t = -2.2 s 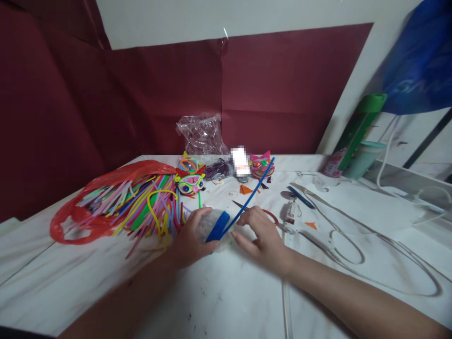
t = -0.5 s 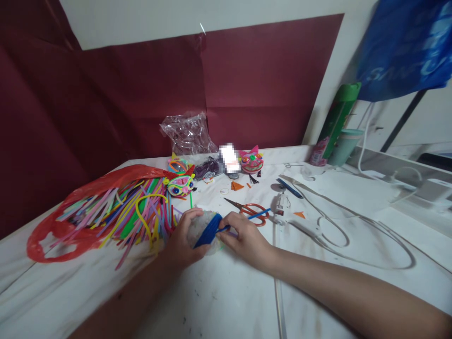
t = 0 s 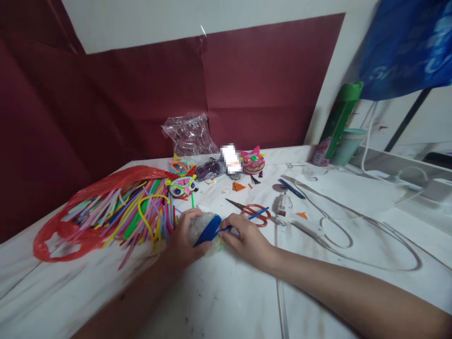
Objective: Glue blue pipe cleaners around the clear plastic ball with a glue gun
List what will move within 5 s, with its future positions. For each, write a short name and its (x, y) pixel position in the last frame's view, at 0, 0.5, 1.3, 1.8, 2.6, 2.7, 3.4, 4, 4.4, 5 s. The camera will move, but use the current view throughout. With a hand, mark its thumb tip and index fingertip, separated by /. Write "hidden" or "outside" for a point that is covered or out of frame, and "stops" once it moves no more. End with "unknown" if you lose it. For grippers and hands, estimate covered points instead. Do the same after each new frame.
blue pipe cleaner: (244, 220) (246, 222) (248, 224) (247, 226) (247, 224) (247, 224) (252, 218) (212, 193) (214, 189) (212, 185)
left hand: (208, 241)/(202, 216) (211, 240)/(204, 217) (207, 242)/(201, 214) (209, 244)/(206, 217) (209, 244)/(205, 217) (209, 244)/(206, 218) (209, 242)/(204, 216) (197, 226)/(193, 212) (196, 220)/(193, 208) (195, 219)/(191, 207)
right hand: (221, 234)/(221, 233) (222, 234)/(221, 235) (221, 233)/(221, 234) (220, 240)/(220, 241) (222, 233)/(221, 235) (222, 234)/(221, 236) (221, 233)/(220, 236) (235, 212)/(232, 214) (285, 207)/(282, 204) (294, 214)/(291, 212)

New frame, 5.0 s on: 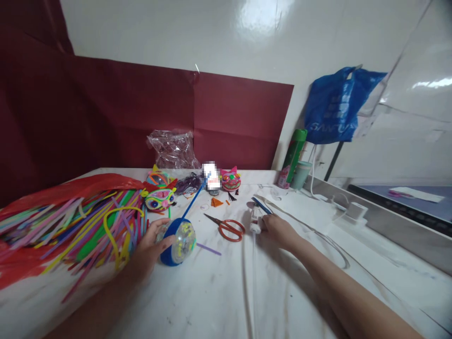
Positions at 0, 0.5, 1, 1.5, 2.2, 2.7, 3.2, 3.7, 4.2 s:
clear plastic ball with blue band: (177, 242) (184, 247) stops
blue pipe cleaner: (194, 199) (208, 201) (210, 202) (210, 203) (210, 204) (210, 203) (212, 202) stops
white hot glue gun: (256, 218) (232, 249) (229, 255) (228, 257) (230, 253) (228, 261) (229, 257) stops
left hand: (174, 232)/(170, 221) (182, 245)/(179, 226) (184, 248)/(181, 228) stops
right hand: (265, 230)/(263, 228) (238, 265)/(229, 266) (235, 272)/(231, 275) (234, 272)/(234, 278) (235, 270)/(237, 276) (235, 278)/(241, 284) (237, 275)/(241, 280) (237, 269)/(238, 276) (237, 272)/(235, 278)

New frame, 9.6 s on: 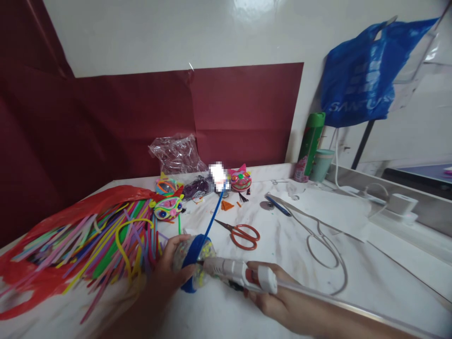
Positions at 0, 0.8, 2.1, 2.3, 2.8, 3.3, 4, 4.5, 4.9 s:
blue pipe cleaner: (215, 210) (220, 211) (219, 210) (220, 211) (221, 211) (222, 211) (220, 213) (234, 238) (235, 241)
white hot glue gun: (239, 273) (242, 264) (243, 264) (242, 264) (244, 253) (267, 220) (264, 222) stops
left hand: (193, 262)/(187, 239) (194, 265)/(188, 240) (194, 265)/(187, 239) (195, 265)/(187, 240) (194, 264)/(187, 239) (194, 265)/(187, 240) (193, 269)/(187, 241) (193, 275)/(189, 243) (196, 278)/(194, 244)
right hand: (254, 296)/(258, 299) (256, 282)/(254, 293) (256, 281)/(252, 294) (257, 282)/(252, 295) (255, 272)/(253, 285) (275, 231)/(273, 231) (268, 228)/(264, 223) (208, 257)/(209, 256) (207, 261)/(210, 262)

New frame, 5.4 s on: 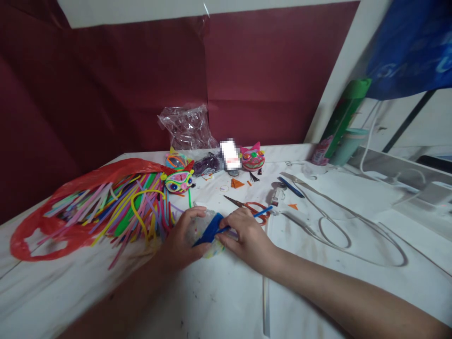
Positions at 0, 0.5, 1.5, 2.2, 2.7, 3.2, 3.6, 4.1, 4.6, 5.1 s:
blue pipe cleaner: (249, 218) (249, 219) (240, 227) (234, 227) (235, 229) (237, 231) (235, 229) (234, 229) (233, 230) (231, 234)
left hand: (209, 243)/(204, 217) (207, 245)/(204, 218) (197, 228)/(207, 215) (206, 241)/(203, 212) (209, 238)/(201, 214) (210, 241)/(203, 215) unknown

